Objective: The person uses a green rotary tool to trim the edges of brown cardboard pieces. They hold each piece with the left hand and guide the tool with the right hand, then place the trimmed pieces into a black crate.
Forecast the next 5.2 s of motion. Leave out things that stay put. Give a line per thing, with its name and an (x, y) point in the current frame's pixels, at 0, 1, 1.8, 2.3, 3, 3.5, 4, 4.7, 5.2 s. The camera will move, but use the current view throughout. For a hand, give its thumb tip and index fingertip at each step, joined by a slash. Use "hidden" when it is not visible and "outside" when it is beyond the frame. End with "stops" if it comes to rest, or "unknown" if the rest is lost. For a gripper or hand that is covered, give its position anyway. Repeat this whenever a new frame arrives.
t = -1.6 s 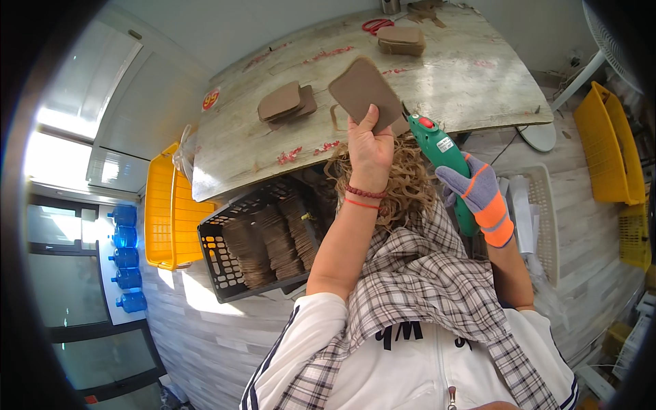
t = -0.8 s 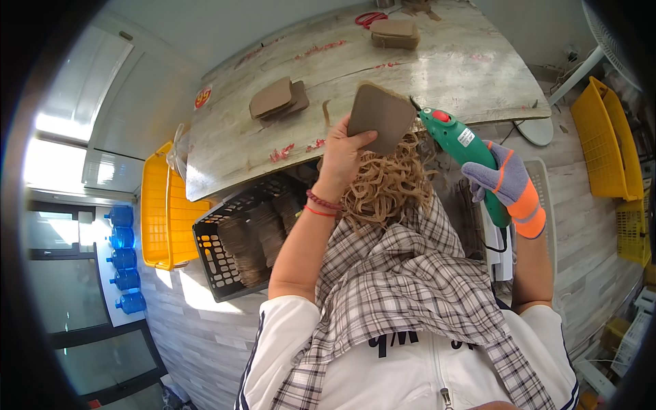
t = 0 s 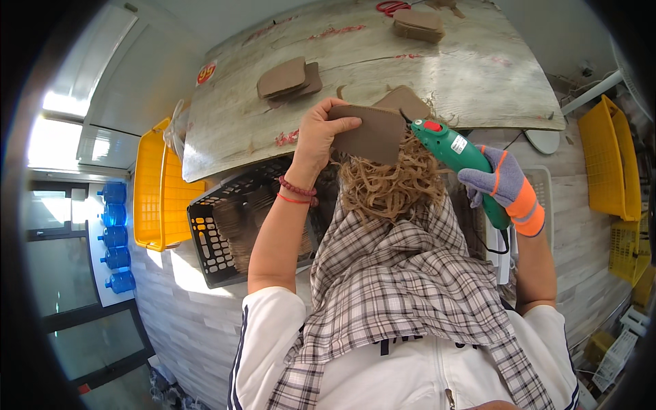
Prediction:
green electric cutter: (461, 156) (454, 156) (467, 171) (460, 151) (475, 143) (467, 161) (455, 153) (441, 158) (432, 145)
brown cardboard piece: (368, 133) (278, 77) stops
brown cardboard piece: (403, 105) (403, 105) (371, 93) (376, 74) (408, 111) (392, 136) (366, 131) (368, 143) (347, 128)
left hand: (358, 122)/(353, 109) (269, 73)/(259, 63) (365, 101)/(355, 100) (381, 89)/(364, 72) (408, 127)/(400, 102) (378, 148)/(389, 122) (356, 129)/(351, 111) (365, 133)/(367, 105) (331, 109)/(326, 77)
right hand: (459, 175)/(460, 165) (454, 171)/(456, 162) (462, 181)/(467, 173) (452, 163)/(455, 156) (467, 155)/(470, 150) (462, 180)/(466, 165) (452, 172)/(456, 164) (436, 179)/(440, 165) (428, 163)/(431, 151)

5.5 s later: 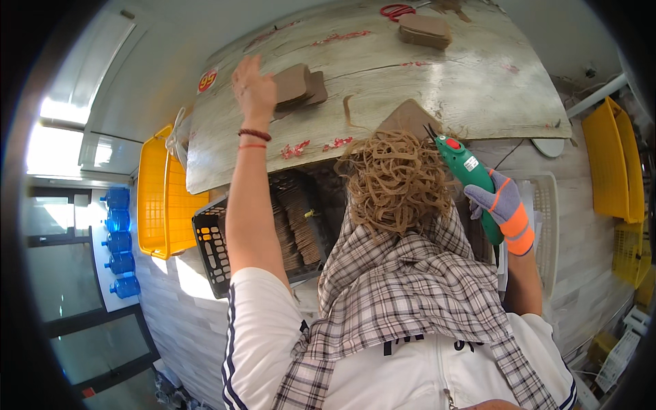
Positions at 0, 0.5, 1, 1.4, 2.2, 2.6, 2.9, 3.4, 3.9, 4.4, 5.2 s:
green electric cutter: (470, 175) (485, 190) (476, 175) (466, 174) (483, 166) (481, 190) (474, 185) (476, 190) (475, 198) (463, 196) (493, 194)
brown cardboard piece: (409, 120) (419, 123) (376, 104) (374, 101) (405, 137) (392, 158) (403, 173) (386, 171) (389, 177) (402, 199) (298, 99)
left hand: (274, 73)/(266, 59) (400, 136)/(385, 128) (360, 104)/(355, 94) (381, 112)/(362, 92) (404, 148)/(397, 122) (378, 165)/(385, 138) (388, 181)/(399, 151) (371, 155)/(370, 144) (373, 156)/(372, 130) (394, 174)/(395, 133) (280, 95)/(280, 83)
right hand: (466, 190)/(470, 179) (480, 200)/(483, 190) (468, 190)/(473, 175) (458, 192)/(463, 179) (474, 184)/(478, 170) (475, 212)/(480, 190) (466, 208)/(472, 187) (471, 210)/(474, 194) (471, 221)/(473, 198) (457, 221)/(463, 199) (486, 206)/(489, 197)

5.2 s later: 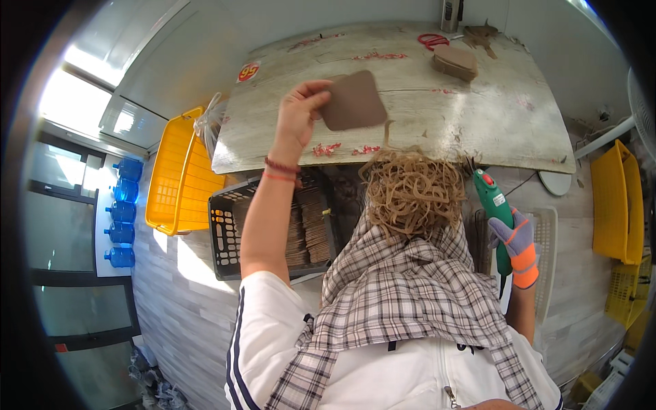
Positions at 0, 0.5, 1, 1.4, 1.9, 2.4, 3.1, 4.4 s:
green electric cutter: (498, 212) (494, 205) (485, 189) (455, 126) (406, 113) (412, 111) (416, 118) (404, 119)
brown cardboard piece: (352, 100) (329, 96) hidden hidden hidden hidden hidden hidden
stack of trimmed cardboard pieces: (335, 97) (335, 97) (342, 117) (352, 107) (351, 113) (350, 114) (357, 116) (350, 122)
left hand: (329, 96)/(330, 85) (331, 94)/(332, 77) (341, 131)/(337, 91) (356, 122)/(341, 86) (357, 134)/(340, 92) (355, 131)/(342, 93) (360, 138)/(345, 92) (358, 137)/(338, 95)
right hand: (491, 221)/(494, 215) (486, 212)/(491, 206) (478, 197)/(484, 191) (442, 130)/(452, 132) (389, 114)/(405, 118) (394, 115)/(411, 118) (400, 121)/(415, 125) (387, 124)/(403, 126)

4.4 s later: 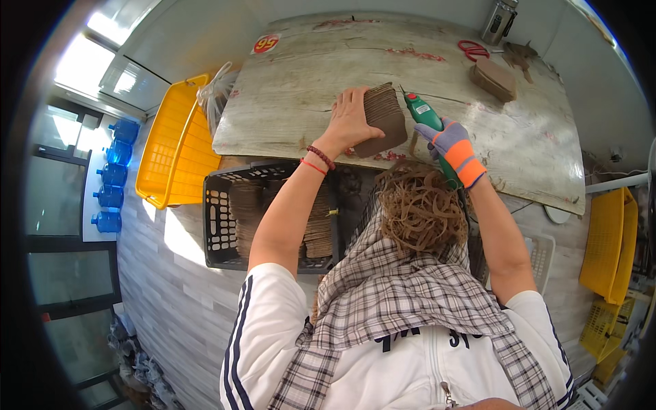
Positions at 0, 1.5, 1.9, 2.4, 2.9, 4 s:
green electric cutter: (430, 126) (508, 225) (503, 233) (500, 234) stops
stack of trimmed cardboard pieces: (376, 120) (315, 238) (319, 239) (315, 242) stops
left hand: (381, 135)/(366, 87) (306, 240)/(317, 217) (311, 250)/(320, 223) (321, 226)/(320, 220) (319, 225)/(306, 227) (313, 218)/(303, 227)
right hand: (414, 128)/(428, 132) (503, 236)/(505, 233) (499, 245)/(502, 241) stops

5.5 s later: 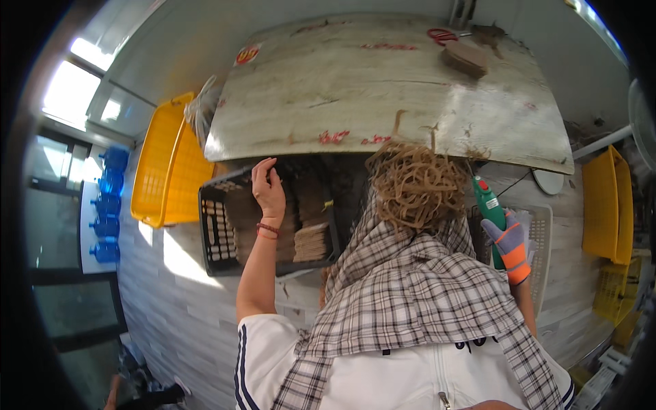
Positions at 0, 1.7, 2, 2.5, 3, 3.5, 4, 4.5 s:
green electric cutter: (493, 214) (485, 200) (491, 186) (506, 187) (518, 185) (511, 185) (528, 191) (512, 209)
brown cardboard piece: hidden (393, 95) (427, 94) (465, 99) (477, 121) (476, 123) (477, 138) (454, 158)
left hand: (276, 170)/(277, 160) (387, 105)/(374, 100) (426, 106)/(417, 94) (463, 111)/(453, 96) (474, 135)/(465, 118) (474, 137)/(465, 119) (465, 149)/(464, 130) (441, 165)/(445, 146)
right hand: (485, 222)/(492, 214) (477, 210)/(488, 197) (484, 195)/(488, 186) (498, 196)/(499, 191) (508, 194)/(509, 187) (502, 193)/(505, 185) (520, 202)/(521, 192) (503, 222)/(506, 207)

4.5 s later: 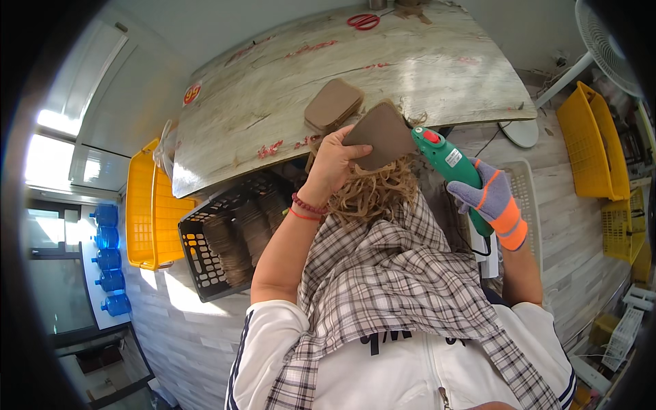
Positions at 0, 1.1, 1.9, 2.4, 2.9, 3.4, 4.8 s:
green electric cutter: (458, 170) (417, 177) (429, 168) (432, 167) (431, 137) (437, 132) (436, 157)
brown cardboard piece: (379, 135) (345, 173) (263, 128) stops
brown cardboard piece: (332, 101) (332, 101) (332, 101) (334, 92) (336, 66) (362, 81) (334, 137)
left hand: (371, 147)/(372, 127) (342, 162)/(342, 146) (326, 113)/(303, 94) (328, 104)/(315, 97) (347, 81)/(335, 70) (374, 100)/(360, 85) (324, 128)/(319, 117)
right hand: (449, 186)/(453, 170) (414, 197)/(417, 181) (426, 183)/(432, 169) (425, 179)/(431, 166) (422, 150)/(426, 144) (427, 145)/(432, 140) (431, 177)/(435, 164)

